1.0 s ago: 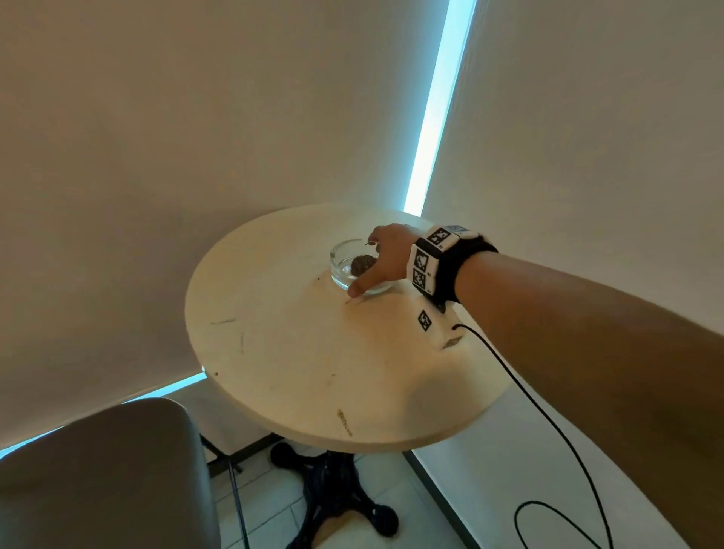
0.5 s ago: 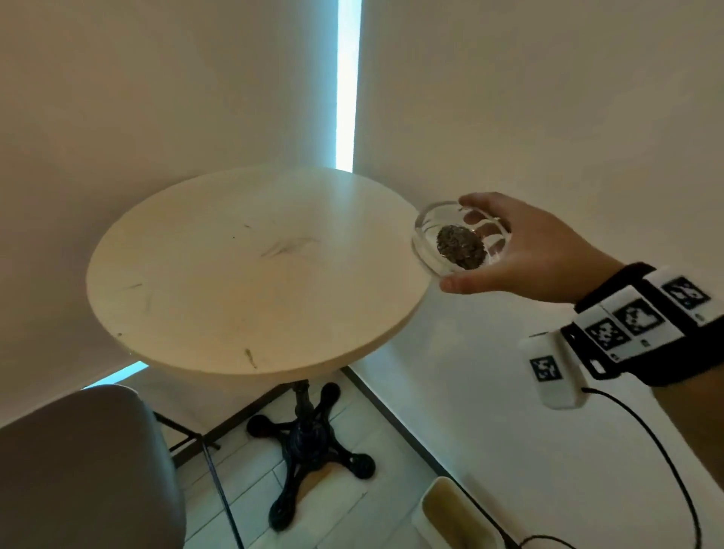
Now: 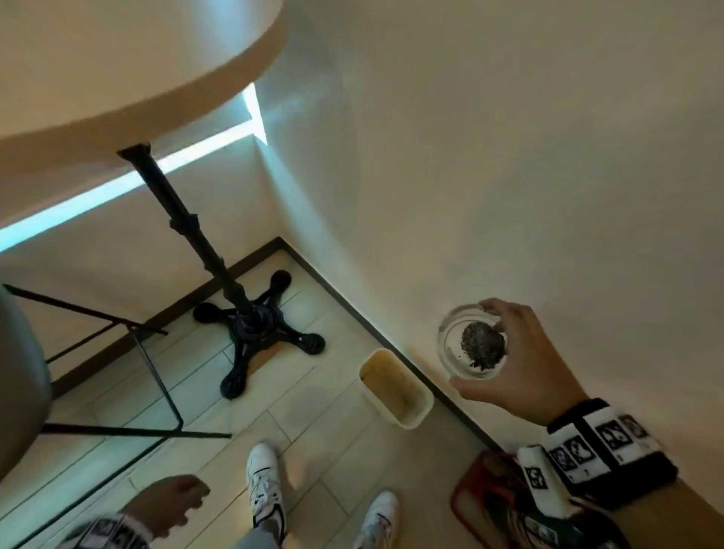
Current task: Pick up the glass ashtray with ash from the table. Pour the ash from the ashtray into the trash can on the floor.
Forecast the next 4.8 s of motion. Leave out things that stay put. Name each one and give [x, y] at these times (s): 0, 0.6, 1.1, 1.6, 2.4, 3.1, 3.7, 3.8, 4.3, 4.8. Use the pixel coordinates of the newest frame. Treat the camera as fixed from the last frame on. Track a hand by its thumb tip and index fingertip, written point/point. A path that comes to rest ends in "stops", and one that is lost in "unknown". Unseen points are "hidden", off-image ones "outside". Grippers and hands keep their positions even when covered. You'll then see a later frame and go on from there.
clear glass ashtray: hidden [417, 391] [399, 389] [390, 390] [392, 392] [390, 388] [381, 393] [385, 389] [390, 390] [394, 390]

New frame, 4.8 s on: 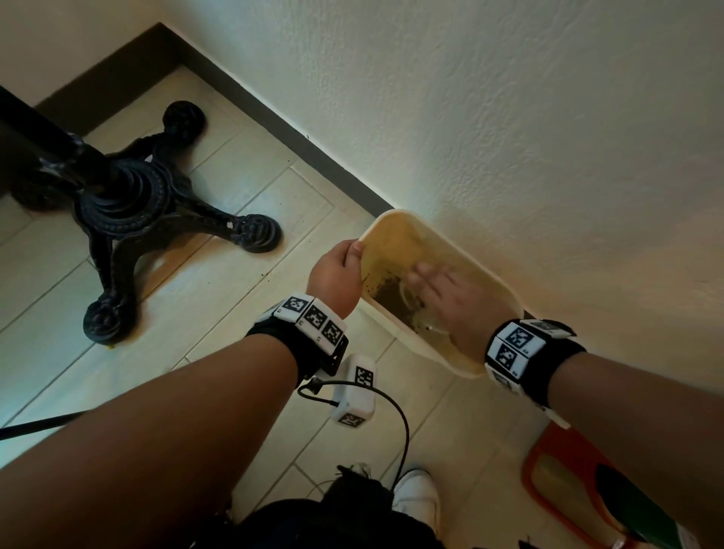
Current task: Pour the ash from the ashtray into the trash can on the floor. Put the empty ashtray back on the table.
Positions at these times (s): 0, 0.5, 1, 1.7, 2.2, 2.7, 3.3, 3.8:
clear glass ashtray: [423, 301] [439, 297] [421, 308] [426, 312] [426, 315] [426, 322] [442, 312] [502, 242]
left hand: [356, 239]/[366, 245] [358, 241]/[367, 246] [360, 244]/[370, 250] [361, 245]/[370, 252] [361, 249]/[370, 258] [361, 252]/[371, 261] [365, 255]/[367, 256] [74, 375]/[104, 367]
right hand: [445, 324]/[411, 286] [468, 327]/[428, 269] [446, 328]/[407, 293] [453, 335]/[413, 299] [443, 337]/[414, 288] [442, 349]/[413, 294] [436, 361]/[449, 268] [451, 470]/[493, 109]

